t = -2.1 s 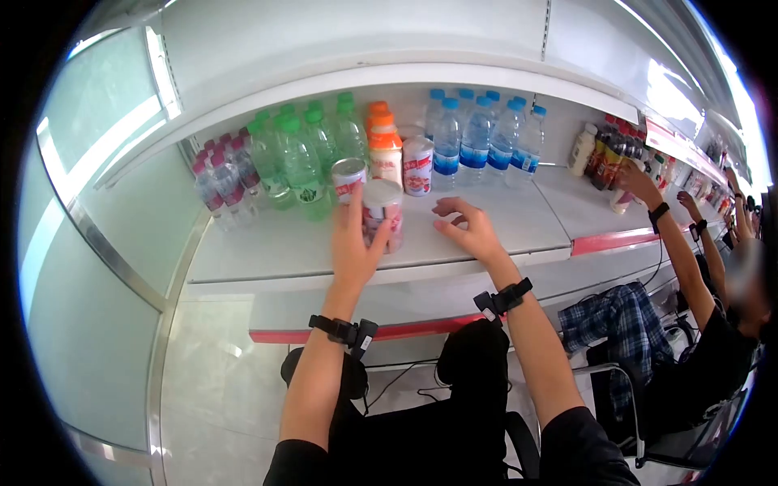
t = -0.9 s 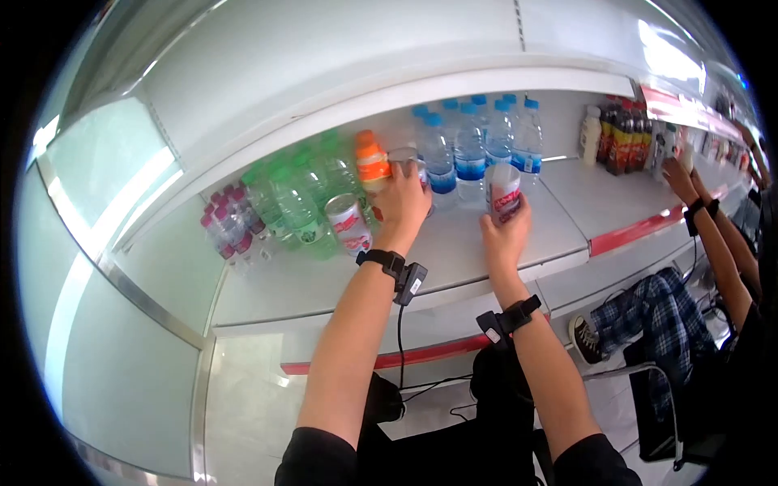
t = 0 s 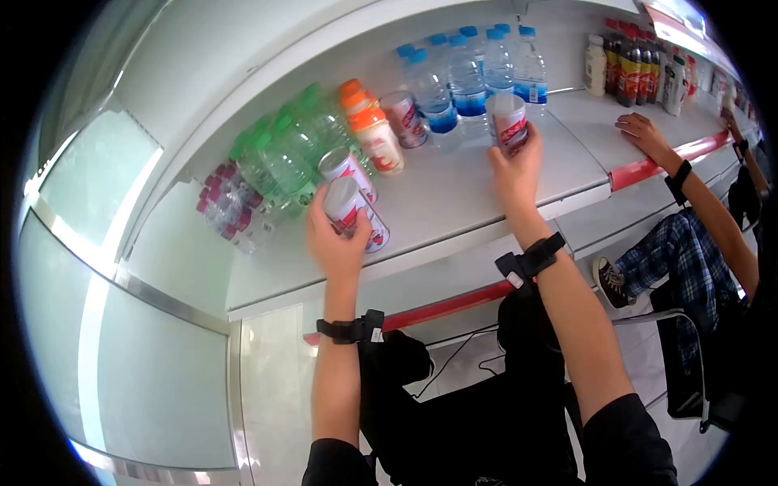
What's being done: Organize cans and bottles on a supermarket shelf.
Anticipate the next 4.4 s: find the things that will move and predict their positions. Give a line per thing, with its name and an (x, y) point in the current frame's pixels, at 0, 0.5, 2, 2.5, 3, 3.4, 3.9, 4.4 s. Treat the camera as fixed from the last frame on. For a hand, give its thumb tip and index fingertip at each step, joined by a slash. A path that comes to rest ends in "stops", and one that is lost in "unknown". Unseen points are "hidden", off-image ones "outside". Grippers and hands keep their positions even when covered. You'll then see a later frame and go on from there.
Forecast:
white can with red label: (508, 123) (422, 164) (406, 128) (406, 128) (419, 127) (416, 166) (351, 209) (337, 215)
white can with red label: (355, 215) (348, 216) (431, 163) (488, 130) (489, 129) (489, 128) (489, 128) (460, 147)
left hand: (365, 206)/(323, 182) (367, 213)/(323, 188) (401, 228)/(402, 197) (366, 202)/(365, 192) (433, 141)/(412, 104) (426, 179)/(408, 149) (366, 205)/(318, 191) (347, 206)/(307, 194)
right hand: (492, 144)/(527, 119) (452, 174)/(458, 167) (432, 192)/(449, 131) (481, 157)/(510, 120) (482, 157)/(509, 118) (482, 157)/(510, 118) (479, 154)/(507, 118) (455, 164)/(475, 132)

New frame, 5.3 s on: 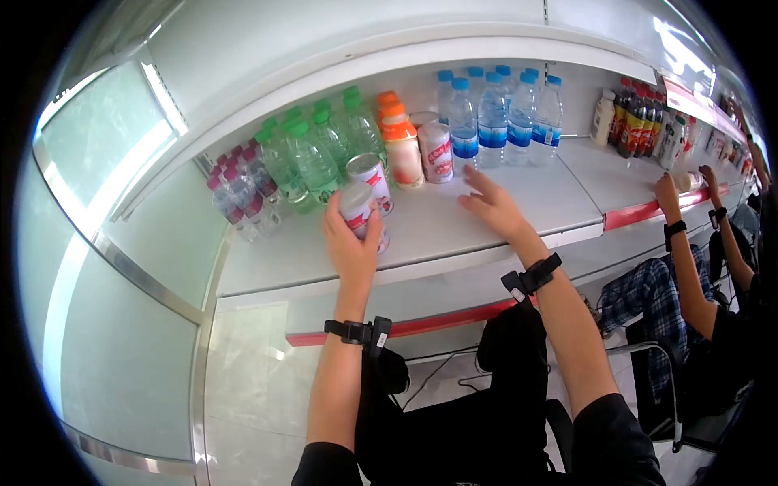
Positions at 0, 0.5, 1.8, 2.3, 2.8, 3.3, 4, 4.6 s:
white can with red label: (361, 214) (433, 188) (511, 163) (513, 162) (471, 182) (463, 186) (435, 153) (435, 153)
white can with red label: (435, 153) (435, 153) (447, 150) (422, 194) (379, 212) (380, 211) (396, 210) (515, 165)
left hand: (375, 210)/(337, 189) (415, 230)/(420, 207) (462, 172)/(465, 128) (426, 209)/(395, 173) (399, 213)/(352, 184) (400, 214)/(353, 184) (396, 216)/(373, 184) (413, 229)/(412, 217)
right hand: (464, 188)/(461, 180) (457, 202)/(465, 164) (495, 180)/(530, 155) (496, 178)/(528, 155) (464, 192)/(479, 165) (487, 173)/(473, 200) (460, 198)/(462, 180) (488, 178)/(518, 156)

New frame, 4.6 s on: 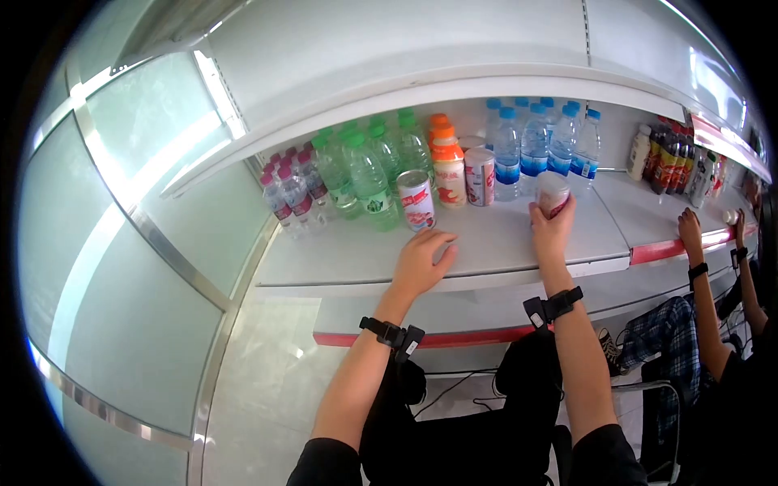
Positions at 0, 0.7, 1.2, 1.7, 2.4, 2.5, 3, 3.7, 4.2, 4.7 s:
white can with red label: (480, 176) (487, 174) (485, 186) (439, 224) (439, 223) (439, 223) (507, 216) (558, 193) (557, 193) (550, 192)
white can with red label: (552, 194) (558, 192) (556, 193) (497, 207) (492, 201) (481, 179) (482, 175) (489, 173) (496, 178) (427, 227)
left hand: (452, 245)/(453, 234) (499, 168)/(487, 154) (493, 187)/(472, 159) (457, 226)/(422, 191) unknown
right hand: (526, 204)/(555, 185) (542, 204)/(576, 188) (541, 203)/(575, 186) (501, 218)/(519, 191) (510, 209)/(501, 209) (505, 212)/(505, 195) (494, 228)/(506, 193) (537, 206)/(579, 186) (540, 207)/(578, 186) (538, 206)/(568, 183)

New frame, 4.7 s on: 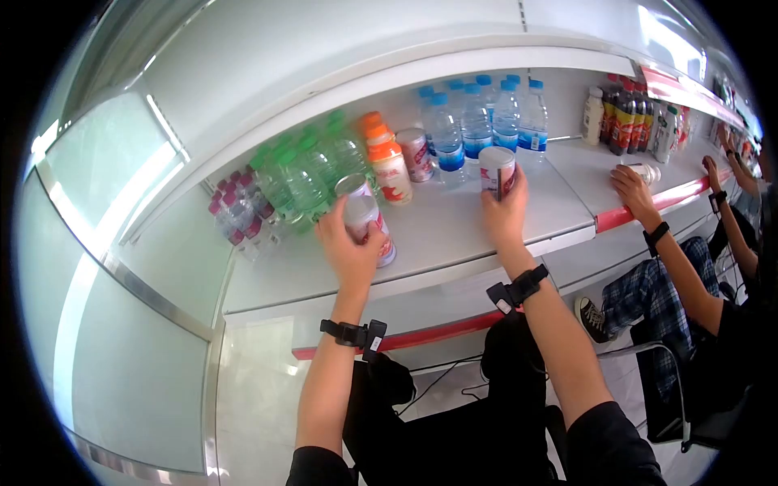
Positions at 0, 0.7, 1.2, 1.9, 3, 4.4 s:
white can with red label: (497, 173) (432, 203) (419, 171) (429, 169) (352, 231) (368, 223)
white can with red label: (368, 232) (362, 237) (367, 230) (493, 181) (492, 177) (417, 172)
left hand: (370, 222)/(347, 195) (365, 230)/(339, 208) (380, 230)/(350, 203) (432, 169)/(426, 152) (364, 220)/(342, 201) (381, 231)/(364, 218)
right hand: (486, 189)/(515, 160) (447, 209)/(441, 215) (447, 212)/(442, 189) (467, 186)/(500, 163) (477, 187)/(511, 171) (439, 219)/(445, 178)

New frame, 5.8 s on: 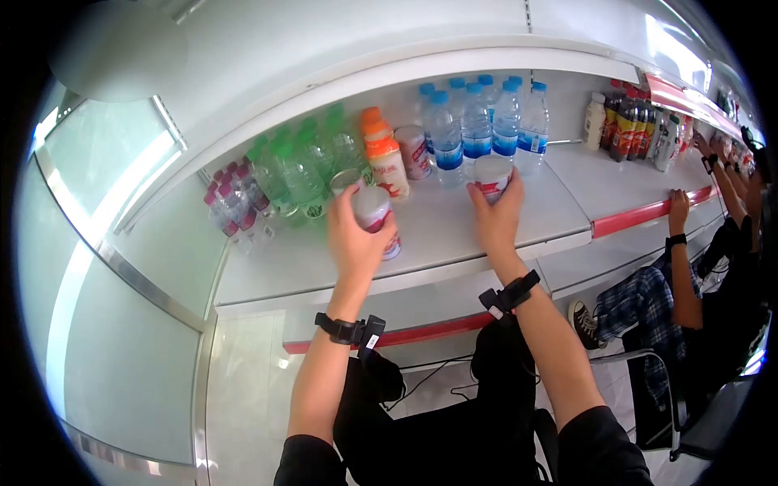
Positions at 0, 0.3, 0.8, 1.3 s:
white can with red label: (492, 179) (465, 194) (424, 204) (414, 170)
white can with red label: (377, 220) (354, 229) (353, 231) (368, 225)
left hand: (388, 213)/(356, 184) (368, 226)/(332, 203) (368, 228)/(332, 204) (378, 226)/(344, 196)
right hand: (470, 184)/(510, 164) (449, 198)/(477, 172) (445, 205)/(430, 212) (438, 216)/(439, 187)

